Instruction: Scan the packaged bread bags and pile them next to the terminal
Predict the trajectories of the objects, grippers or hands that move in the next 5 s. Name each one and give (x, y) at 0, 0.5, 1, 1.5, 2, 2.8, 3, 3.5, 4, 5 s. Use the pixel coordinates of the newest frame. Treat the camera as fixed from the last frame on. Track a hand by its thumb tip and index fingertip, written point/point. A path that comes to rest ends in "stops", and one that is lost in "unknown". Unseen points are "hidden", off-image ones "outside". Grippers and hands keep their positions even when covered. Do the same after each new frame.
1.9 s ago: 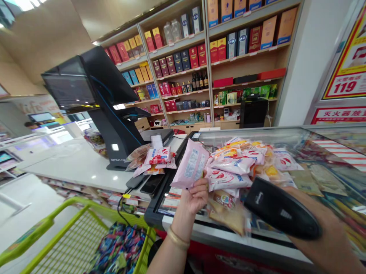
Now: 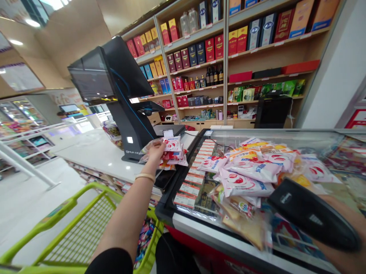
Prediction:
black barcode scanner: (313, 215) (313, 215) (312, 217) (310, 223) (295, 229) (326, 215) (346, 187) (331, 159) (331, 164) (332, 171)
pink bread bag: (212, 164) (212, 164) (204, 163) (193, 162) (202, 172) (198, 167) (201, 166) (193, 180) (185, 183) (182, 175)
pink bread bag: (253, 169) (253, 169) (253, 169) (253, 169) (253, 169) (253, 169) (253, 169) (253, 169) (253, 169) (255, 161)
left hand: (168, 142)/(166, 146) (186, 159)/(180, 146) unknown
right hand: (309, 215)/(303, 206) (312, 217)/(303, 205) (313, 219)/(304, 207) (314, 228)/(300, 211) (297, 229)/(279, 213) (322, 221)/(315, 204) (336, 199)/(344, 185) (323, 168)/(336, 164) (322, 169)/(338, 167) (329, 173)/(332, 168)

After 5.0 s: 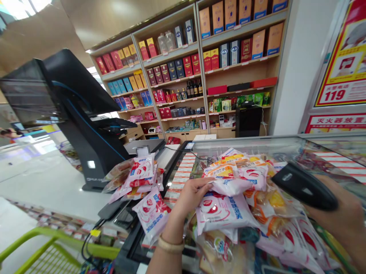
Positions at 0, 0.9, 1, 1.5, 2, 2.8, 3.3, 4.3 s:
black barcode scanner: (304, 186) (260, 179) (258, 180) (289, 184) (294, 182) (296, 186) (298, 189) (293, 197)
pink bread bag: (230, 185) (202, 162) (202, 161) (179, 165) (174, 173) stops
pink bread bag: (225, 211) (225, 211) (225, 211) (225, 211) (225, 211) (223, 204) (189, 164) (194, 168)
left hand: (213, 184)/(217, 187) (194, 171)/(199, 174) (195, 171)/(200, 174) (176, 170)/(179, 170) (175, 172)/(166, 166) (205, 220)/(219, 193) (184, 174)/(188, 168) (203, 188)/(194, 173)
right hand: (302, 189)/(303, 183) (260, 185)/(253, 172) (256, 184)/(251, 173) (281, 189)/(285, 179) (284, 185)/(294, 179) (285, 186)/(291, 181) (287, 190)/(291, 183) (277, 204)/(274, 184)

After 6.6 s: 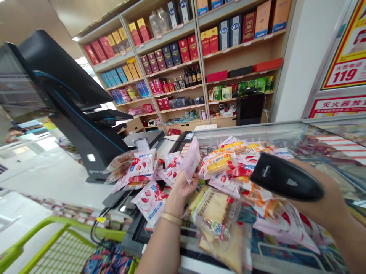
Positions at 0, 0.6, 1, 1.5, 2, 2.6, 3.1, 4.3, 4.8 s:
black barcode scanner: (286, 177) (274, 185) (271, 185) (273, 184) (279, 177) (281, 174) (275, 174) (266, 183) (267, 181)
pink bread bag: hidden (193, 158) (193, 158) (196, 158) (172, 164) (174, 169) stops
orange-trimmed cake packet: (218, 164) (218, 164) (218, 164) (218, 164) (218, 164) (218, 164) (219, 163) (199, 148) (198, 149)
right hand: (274, 183)/(274, 170) (267, 193)/(262, 181) (266, 192)/(262, 183) (267, 191)/(263, 179) (273, 183)/(270, 173) (276, 183)/(274, 171) (276, 182)/(272, 174) (267, 188)/(261, 181) (270, 187)/(262, 179)

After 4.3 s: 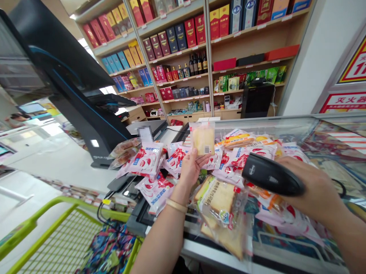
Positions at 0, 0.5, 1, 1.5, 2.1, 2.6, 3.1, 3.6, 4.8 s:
black barcode scanner: (272, 175) (274, 174) (278, 173) (277, 173) (276, 172) (278, 170) (274, 171) stops
orange-trimmed cake packet: (204, 139) (202, 138) (174, 147) (173, 149) (173, 149) (173, 149) (173, 149) (173, 149) hidden
pink bread bag: (213, 159) (213, 159) (213, 159) (213, 159) (205, 150) (201, 144) (207, 151) (203, 146) (176, 151)
left hand: (197, 147)/(200, 148) (196, 146)/(199, 148) (181, 152)/(175, 141) (201, 169)/(203, 150) (204, 157)/(205, 152) (204, 152)/(201, 146) (206, 157)/(205, 153) (201, 153)/(199, 149) (215, 187)/(209, 180)
right hand: (274, 181)/(268, 173) (276, 180)/(268, 171) (279, 176)/(271, 168) (278, 178)/(270, 168) (276, 176)/(271, 167) (280, 175)/(274, 165) (278, 175)/(270, 168) stops

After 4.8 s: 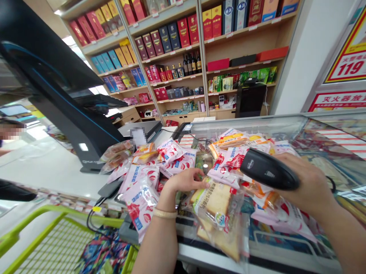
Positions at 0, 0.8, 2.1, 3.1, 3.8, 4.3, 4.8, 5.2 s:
black barcode scanner: (269, 170) (277, 170) (270, 175) (270, 171) (266, 172) (264, 172) (262, 173) (262, 174)
pink bread bag: (141, 207) (141, 207) (141, 207) (144, 216) (151, 214) (146, 215) stops
clear toast bag with green label: (216, 202) (188, 160) (165, 142) (151, 158) stops
clear toast bag: hidden (207, 208) (207, 208) (207, 208) (207, 208) (207, 208) (201, 199) (195, 180)
left hand: (211, 188)/(205, 182) (195, 156)/(201, 154) (152, 145)/(152, 141) (138, 215)/(125, 209) (157, 211)/(147, 200) (183, 226)/(185, 195) (187, 196)/(199, 188) (181, 177)/(192, 173)
right hand: (269, 174)/(263, 165) (273, 176)/(267, 164) (272, 182)/(265, 169) (269, 177)/(264, 166) (265, 178)/(262, 168) (262, 178)/(260, 169) (260, 179)/(258, 170) (263, 179)/(257, 172)

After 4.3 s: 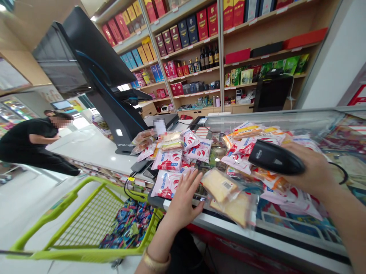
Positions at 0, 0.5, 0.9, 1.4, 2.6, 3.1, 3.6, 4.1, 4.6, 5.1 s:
black barcode scanner: (276, 158) (274, 159) (274, 160) (268, 171) (267, 168) (268, 166) (266, 166) (269, 163) (273, 159) (272, 162)
clear toast bag: (219, 186) (214, 178) (209, 162) (215, 157) (168, 138) (165, 135) stops
clear toast bag: (236, 208) (236, 208) (236, 208) (236, 208) (236, 208) (236, 208) (238, 204) (219, 185) (222, 128) (223, 134)
left hand: (197, 199)/(200, 175) (201, 177)/(212, 171) (197, 160)/(206, 157) (206, 153)/(208, 153) (164, 139)/(161, 133) (213, 201)/(217, 170) (231, 217)/(234, 188) (217, 187)/(215, 177) (220, 134)/(212, 130) (219, 139)/(212, 132)
right hand: (274, 164)/(272, 155) (271, 164)/(270, 156) (274, 164)/(269, 158) (273, 175)/(266, 168) (277, 175)/(263, 165) (277, 170)/(265, 164) (277, 171)/(265, 164) (277, 168)/(269, 162) (281, 164)/(272, 157) (279, 166)/(272, 160)

